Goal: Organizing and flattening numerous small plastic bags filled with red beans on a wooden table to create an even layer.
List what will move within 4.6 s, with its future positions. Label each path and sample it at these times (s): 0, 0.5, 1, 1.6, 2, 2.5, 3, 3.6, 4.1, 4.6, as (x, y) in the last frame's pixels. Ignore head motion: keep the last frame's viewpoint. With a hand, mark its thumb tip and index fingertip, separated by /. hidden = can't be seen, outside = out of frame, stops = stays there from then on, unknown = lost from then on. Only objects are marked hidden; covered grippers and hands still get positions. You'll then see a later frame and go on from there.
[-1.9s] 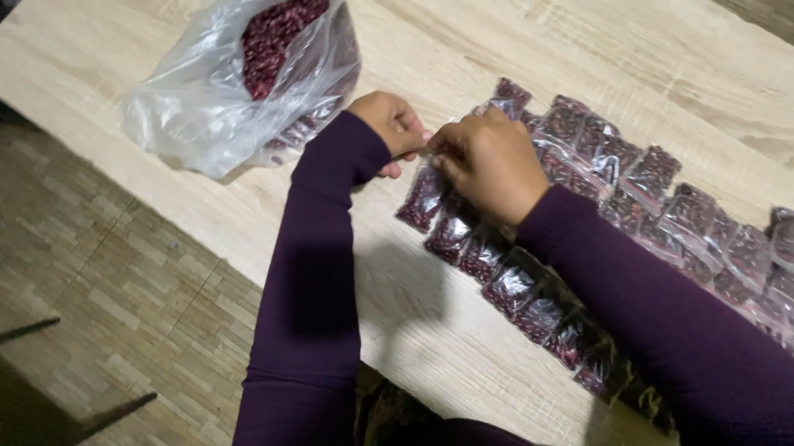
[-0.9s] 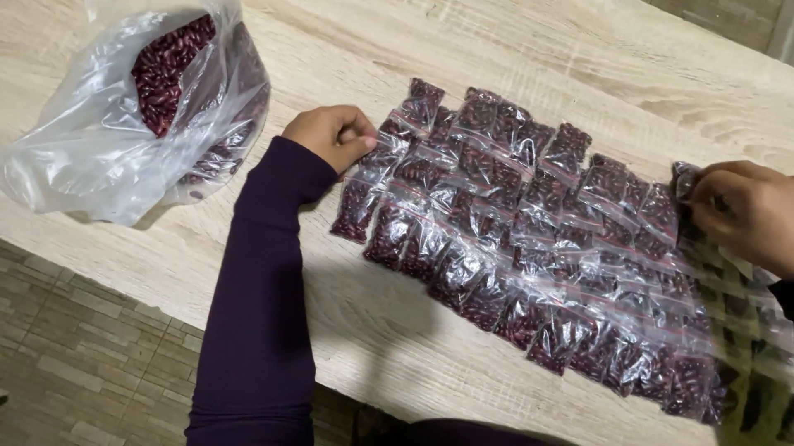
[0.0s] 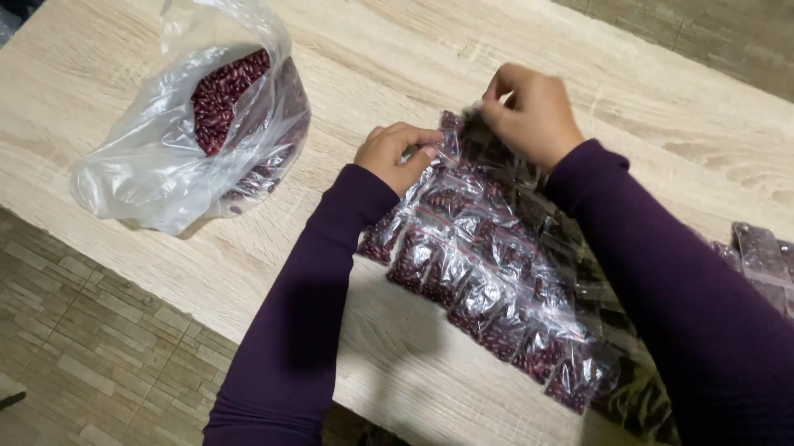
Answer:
small bag of red beans: (478, 126) (450, 131) (443, 130) (457, 117) stops
small bag of red beans: (507, 143) (507, 143) (507, 143) (507, 143) (507, 143) (486, 137) (490, 129) stops
small bag of red beans: (536, 157) (536, 157) (536, 157) (536, 157) (536, 157) (536, 157) (536, 157) (520, 147) stops
small bag of red beans: (559, 173) (559, 173) (559, 173) (559, 173) (559, 173) (559, 173) (559, 173) (550, 170) (543, 167) (536, 177)
left hand: (431, 151)/(441, 138) (425, 148)/(432, 136) (406, 147)/(406, 132) (419, 149)/(423, 126) (428, 152)/(426, 126) (435, 150)/(442, 119) (432, 151)/(426, 122) stops
right hand: (484, 102)/(489, 109) (450, 105)/(459, 114) (455, 109)/(444, 99) (666, 152)/(653, 132) (551, 160)/(544, 127) (512, 137)/(489, 118) (523, 131)/(521, 111) (545, 150)/(519, 124) (541, 202)/(548, 186) (532, 182)/(531, 181)

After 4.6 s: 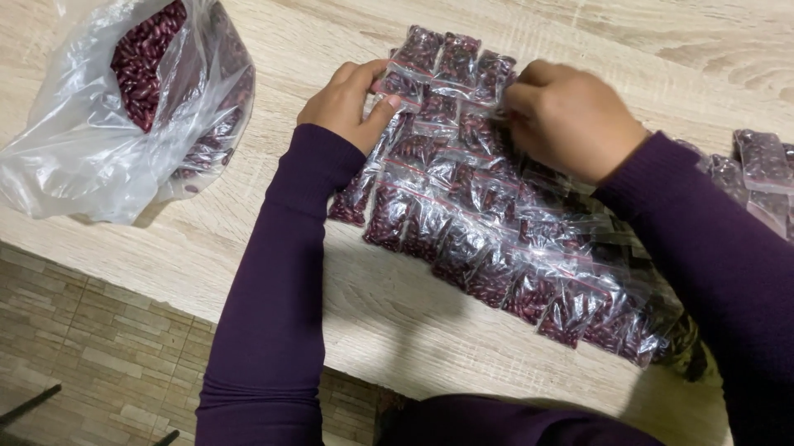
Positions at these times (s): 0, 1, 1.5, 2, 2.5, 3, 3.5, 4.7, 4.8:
small bag of red beans: hidden (562, 117) (552, 100) stops
small bag of red beans: hidden hidden hidden hidden hidden hidden (627, 139) (605, 122) (601, 120)
right hand: (507, 115)/(507, 115) (597, 127)/(561, 89) (570, 141)/(548, 106) (565, 155)/(542, 112) (566, 161)/(537, 120) (566, 199)/(561, 172) (517, 192)/(542, 215) (600, 161)/(608, 108) (596, 158)/(606, 106)

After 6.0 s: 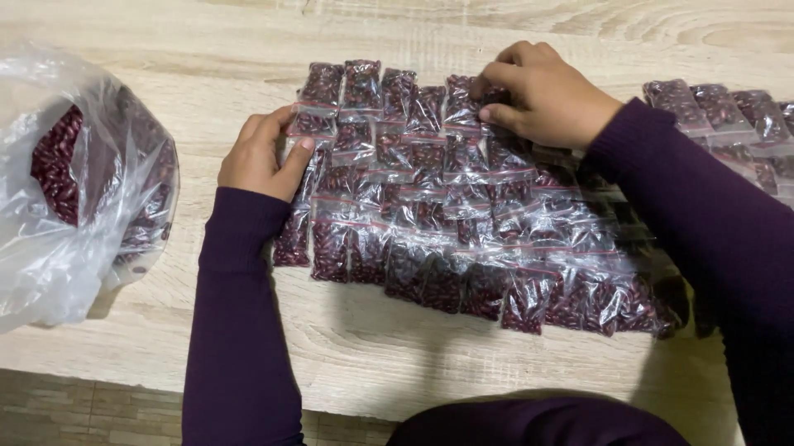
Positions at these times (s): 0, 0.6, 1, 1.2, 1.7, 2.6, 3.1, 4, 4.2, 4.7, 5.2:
small bag of red beans: (550, 146) (550, 146) (538, 126) (538, 123) (542, 124) (542, 124) (542, 124) hidden hidden hidden hidden
small bag of red beans: hidden hidden hidden hidden (594, 142) (583, 123) stops
small bag of red beans: (676, 107) (676, 107) (676, 107) (676, 107) (676, 107) (671, 108) (624, 80) hidden hidden (540, 103) (540, 103)
right hand: (483, 118)/(479, 100) (563, 173)/(535, 93) (555, 154)/(528, 97) (559, 146)/(538, 108) (584, 173)/(594, 135) (696, 153)/(673, 103) (635, 101)/(629, 86) (523, 116)/(517, 69) (521, 125)/(519, 75) (695, 161)/(681, 128) (652, 173)/(641, 114)

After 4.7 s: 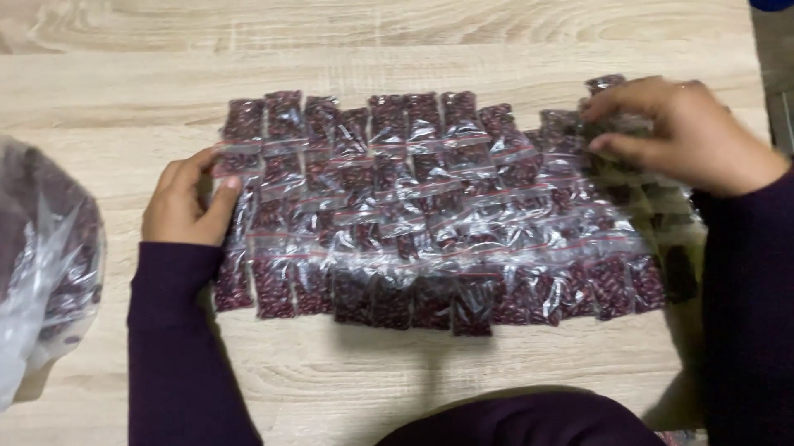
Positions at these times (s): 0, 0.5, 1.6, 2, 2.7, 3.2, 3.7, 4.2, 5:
small bag of red beans: (607, 89) (607, 89) (607, 89) (607, 89) (565, 77) (493, 99) (494, 104) (496, 110) hidden
right hand: (600, 152)/(583, 123) (568, 166)/(550, 112) (531, 133)/(529, 86) (628, 141)/(617, 110) (570, 83)/(569, 87) (503, 123)/(501, 113) (442, 121)/(459, 80) (492, 93)/(477, 62) (457, 129)/(474, 72)

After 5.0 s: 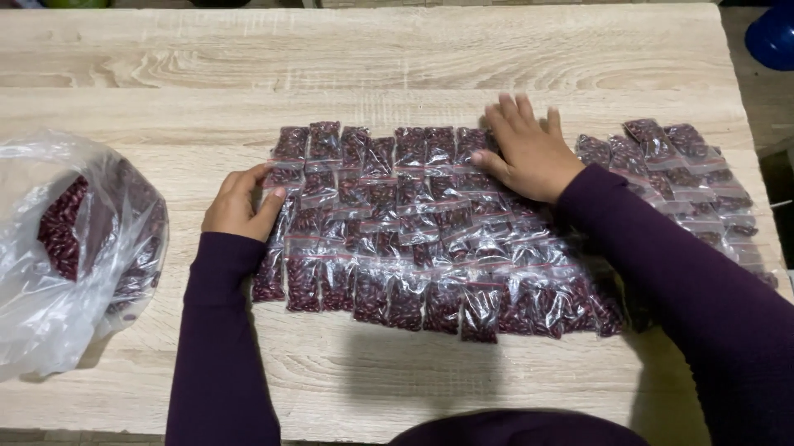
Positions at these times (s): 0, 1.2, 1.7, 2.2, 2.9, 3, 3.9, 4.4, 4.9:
left hand: (282, 192)/(269, 169) (282, 191)/(265, 158) (281, 192)/(271, 163) (281, 191)/(271, 164) (283, 192)/(274, 165) (282, 191)/(273, 165) (617, 324)/(610, 305) (703, 423)/(699, 411) (698, 412)/(696, 402)
right hand: (471, 156)/(487, 111) (408, 159)/(404, 107) (583, 186)/(577, 136) (598, 175)/(573, 140) (548, 195)/(565, 135) (559, 180)/(574, 127) (627, 154)/(615, 137) (659, 177)/(607, 147) (606, 172)/(610, 138)

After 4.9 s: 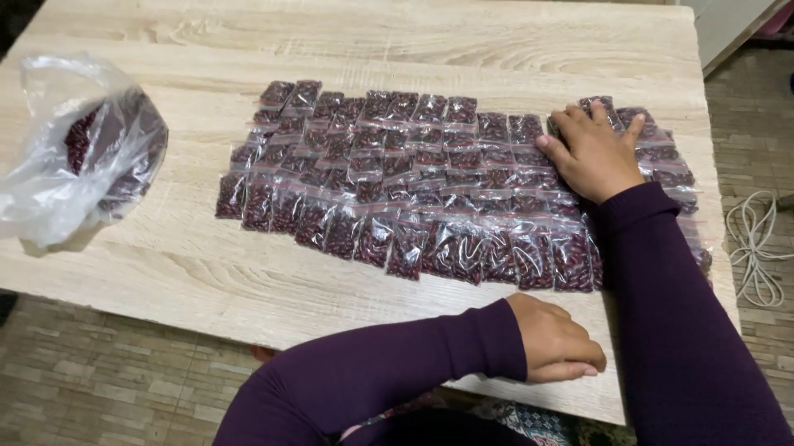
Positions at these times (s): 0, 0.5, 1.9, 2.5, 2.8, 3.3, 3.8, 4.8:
left hand: (590, 368)/(598, 367) (499, 311)/(518, 276) (517, 334)/(527, 257) (546, 345)/(558, 265) (532, 328)/(511, 242) (523, 337)/(514, 251) (498, 331)/(468, 250) (244, 206)/(235, 179)
right hand: (538, 138)/(553, 113) (537, 136)/(543, 119) (567, 274)/(627, 203) (569, 294)/(606, 232) (555, 306)/(577, 238) (512, 324)/(520, 253) (497, 336)/(498, 265) (499, 344)/(497, 269)

